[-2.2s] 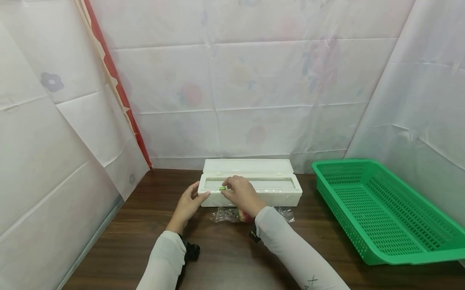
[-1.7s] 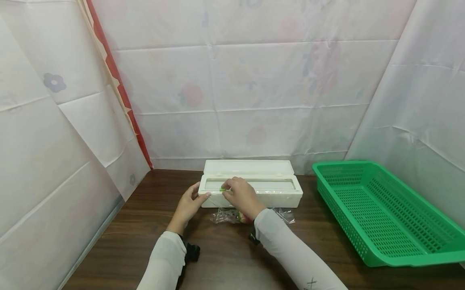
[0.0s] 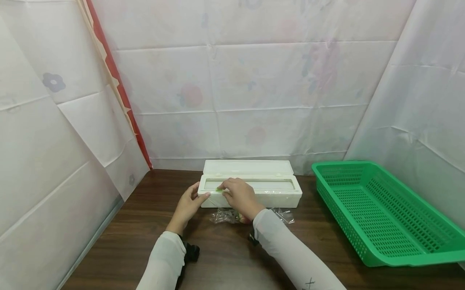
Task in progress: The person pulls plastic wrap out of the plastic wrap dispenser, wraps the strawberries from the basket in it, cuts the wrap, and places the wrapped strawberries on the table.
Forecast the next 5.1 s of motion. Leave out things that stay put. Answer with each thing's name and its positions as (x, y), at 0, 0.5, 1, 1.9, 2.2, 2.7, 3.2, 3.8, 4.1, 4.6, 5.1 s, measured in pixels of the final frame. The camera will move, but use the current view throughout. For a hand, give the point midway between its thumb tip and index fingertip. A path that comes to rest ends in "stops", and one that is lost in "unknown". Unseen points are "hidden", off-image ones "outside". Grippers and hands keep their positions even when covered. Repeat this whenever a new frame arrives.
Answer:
small green cutter slider: (220, 189) (218, 189) (216, 189) (215, 189) (215, 190) (215, 190) (214, 190) (212, 190) (210, 189) (209, 190) (207, 190)

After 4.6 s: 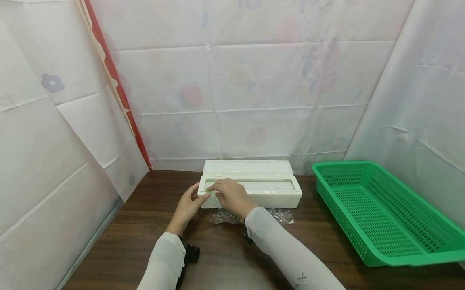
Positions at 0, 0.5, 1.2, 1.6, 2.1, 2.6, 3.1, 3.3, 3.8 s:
sheet of clear plastic wrap: (232, 218) (232, 218) (232, 218) (232, 218) (232, 218) (232, 218) (232, 218) (232, 218) (251, 215)
left hand: (198, 188) (198, 188) (198, 188) (198, 188) (198, 188) (194, 184) (196, 177) (204, 180) (233, 209)
right hand: (205, 192) (204, 192) (202, 192) (202, 191) (208, 189) (223, 183) (244, 186) (255, 194) (256, 213)

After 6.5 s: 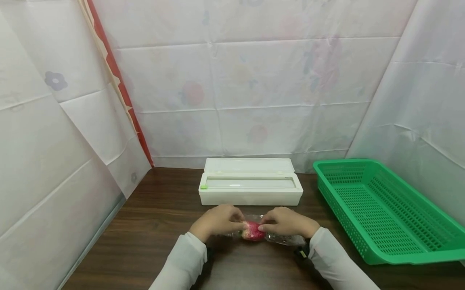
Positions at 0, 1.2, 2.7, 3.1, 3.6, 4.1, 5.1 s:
red strawberry: (252, 231) (251, 226) (250, 226) (250, 226) stops
sheet of clear plastic wrap: (254, 230) (251, 226) (250, 226) (250, 226) stops
right hand: (253, 231) (251, 223) (244, 225) (244, 223) (245, 219) (247, 221) (248, 223)

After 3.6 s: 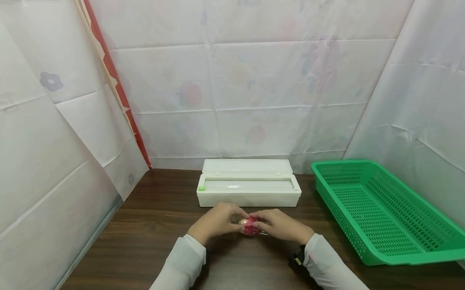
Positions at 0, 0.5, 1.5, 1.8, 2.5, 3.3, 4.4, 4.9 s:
red strawberry: (249, 226) (250, 222) (249, 224) (249, 225) (250, 213) (255, 200) (255, 196) (257, 197)
sheet of clear plastic wrap: (249, 226) (250, 222) (249, 224) (249, 225) (249, 213) (253, 201) stops
left hand: (241, 224) (240, 219) (243, 226) (243, 227) (245, 215) (247, 203) stops
right hand: (244, 221) (246, 222) (246, 225) (246, 225) (248, 214) (259, 199) (255, 206) (253, 203)

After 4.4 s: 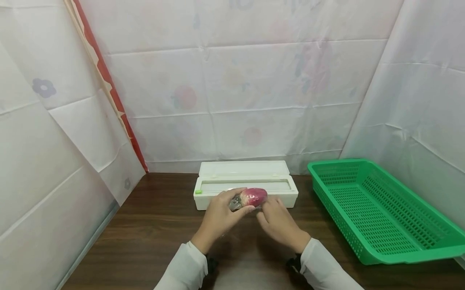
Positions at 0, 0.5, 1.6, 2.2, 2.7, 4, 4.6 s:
left hand: (245, 200) (246, 202) (249, 205) (245, 202) (239, 200) (235, 199) (233, 197)
right hand: (252, 208) (250, 205) (245, 206) (250, 202) (256, 198) (252, 198) (251, 198)

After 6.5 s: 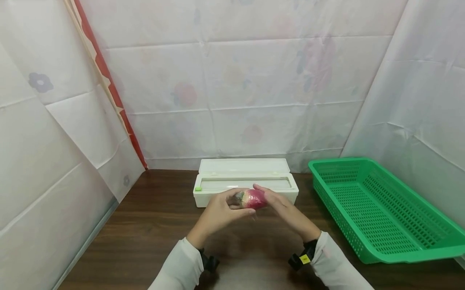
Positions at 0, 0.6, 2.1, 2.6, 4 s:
right hand: (251, 193) (250, 197) (248, 204) (252, 203) (255, 202)

